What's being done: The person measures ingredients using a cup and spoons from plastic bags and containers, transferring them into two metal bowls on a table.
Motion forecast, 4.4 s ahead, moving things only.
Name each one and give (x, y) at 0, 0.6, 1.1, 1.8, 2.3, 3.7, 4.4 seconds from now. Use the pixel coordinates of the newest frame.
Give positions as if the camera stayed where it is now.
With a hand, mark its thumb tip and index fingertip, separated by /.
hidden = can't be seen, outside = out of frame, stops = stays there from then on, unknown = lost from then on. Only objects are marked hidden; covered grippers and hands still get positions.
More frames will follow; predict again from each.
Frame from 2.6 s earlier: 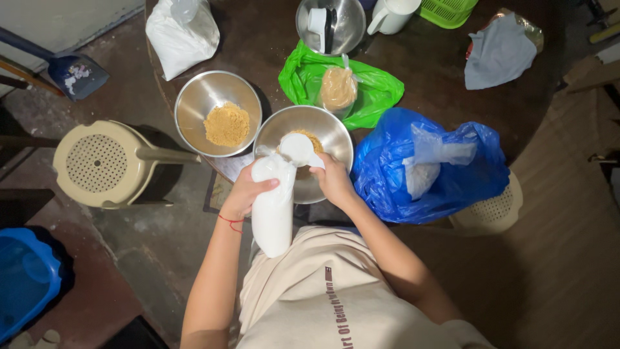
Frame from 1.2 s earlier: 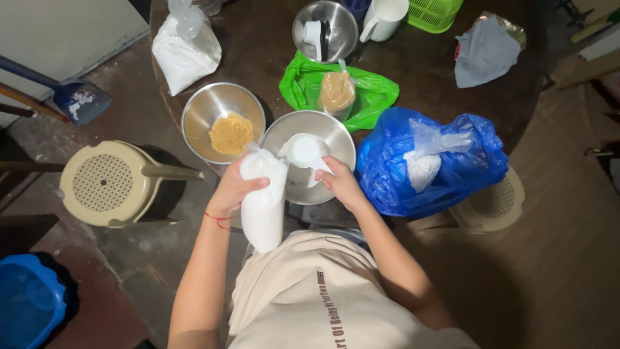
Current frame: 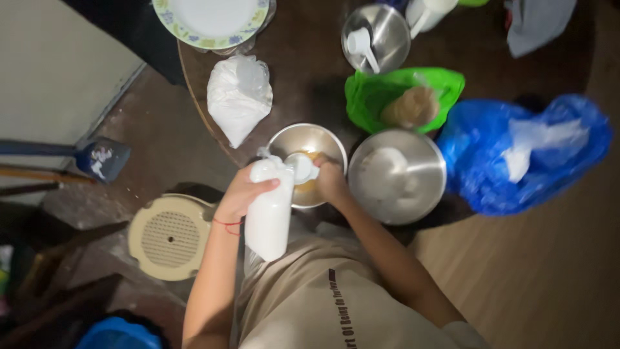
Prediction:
left hand: (277, 184)/(279, 166) (281, 181)/(288, 170) (284, 176)/(287, 176) (274, 167)/(277, 174) (273, 167)/(275, 171) (276, 167)/(278, 171) (280, 170)/(279, 172)
right hand: (321, 171)/(315, 165) (308, 185)/(298, 181) (287, 183)/(278, 180) (294, 182)/(280, 182) (287, 183)/(277, 185) (288, 188)/(282, 185) (291, 184)/(284, 178)

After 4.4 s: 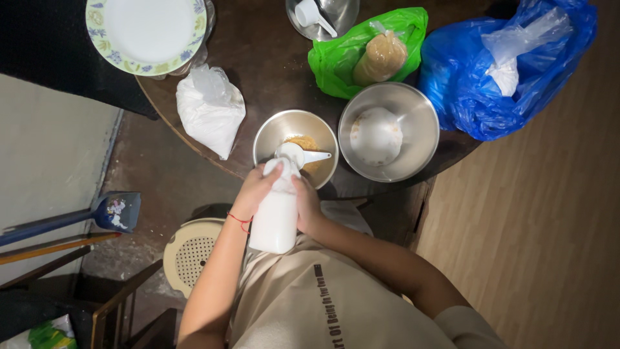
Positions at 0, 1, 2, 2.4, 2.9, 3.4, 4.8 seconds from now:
clear plastic bag of white sugar: (275, 207) (272, 207) (276, 198) (278, 194) (287, 172) (283, 110) (290, 69)
left hand: (279, 166)/(280, 168) (273, 170)/(274, 165) (268, 162)/(272, 150) (268, 157)/(275, 146) (275, 155)/(275, 133) (265, 89)/(264, 82) (278, 71)/(267, 48)
right hand: (294, 178)/(286, 173) (289, 175)/(281, 173) (301, 156)/(296, 152) (302, 151)/(299, 147) (309, 152)/(308, 147) (309, 68)/(304, 66) (315, 66)/(314, 46)

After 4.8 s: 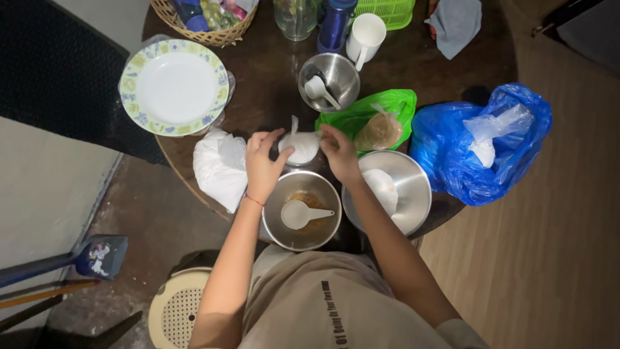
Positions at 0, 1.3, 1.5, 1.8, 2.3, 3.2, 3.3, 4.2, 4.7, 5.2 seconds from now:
clear plastic bag of white sugar: (299, 147) (288, 146) (280, 156) (278, 135) (293, 153) (295, 147) (295, 147) (297, 141) (296, 146) (296, 146)
left hand: (291, 151)/(283, 132) (259, 134)/(288, 147) (275, 144)/(298, 155) (263, 156)/(272, 138) (269, 172)/(291, 155) (296, 158)/(294, 130) (306, 162)/(293, 131) (304, 163)/(280, 125) (289, 171)/(268, 138) (261, 194)/(262, 184)
right hand: (320, 143)/(321, 126) (294, 140)/(286, 136) (286, 147)/(276, 145) (308, 117)/(299, 109) (312, 119)/(315, 116) (299, 133)/(296, 130) (297, 135)/(295, 130) (313, 157)/(318, 130) (316, 179)/(317, 173) (302, 226)/(301, 217)

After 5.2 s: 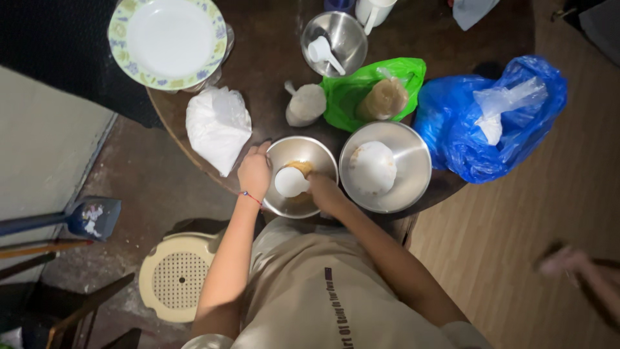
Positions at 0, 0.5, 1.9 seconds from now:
white plastic measuring cup: (292, 181) (301, 163) (306, 186)
left hand: (267, 153)/(269, 143) (264, 164)/(263, 157) (278, 107)/(282, 99)
right hand: (307, 190)/(306, 180) (325, 177)/(320, 169) (339, 112)/(337, 108)

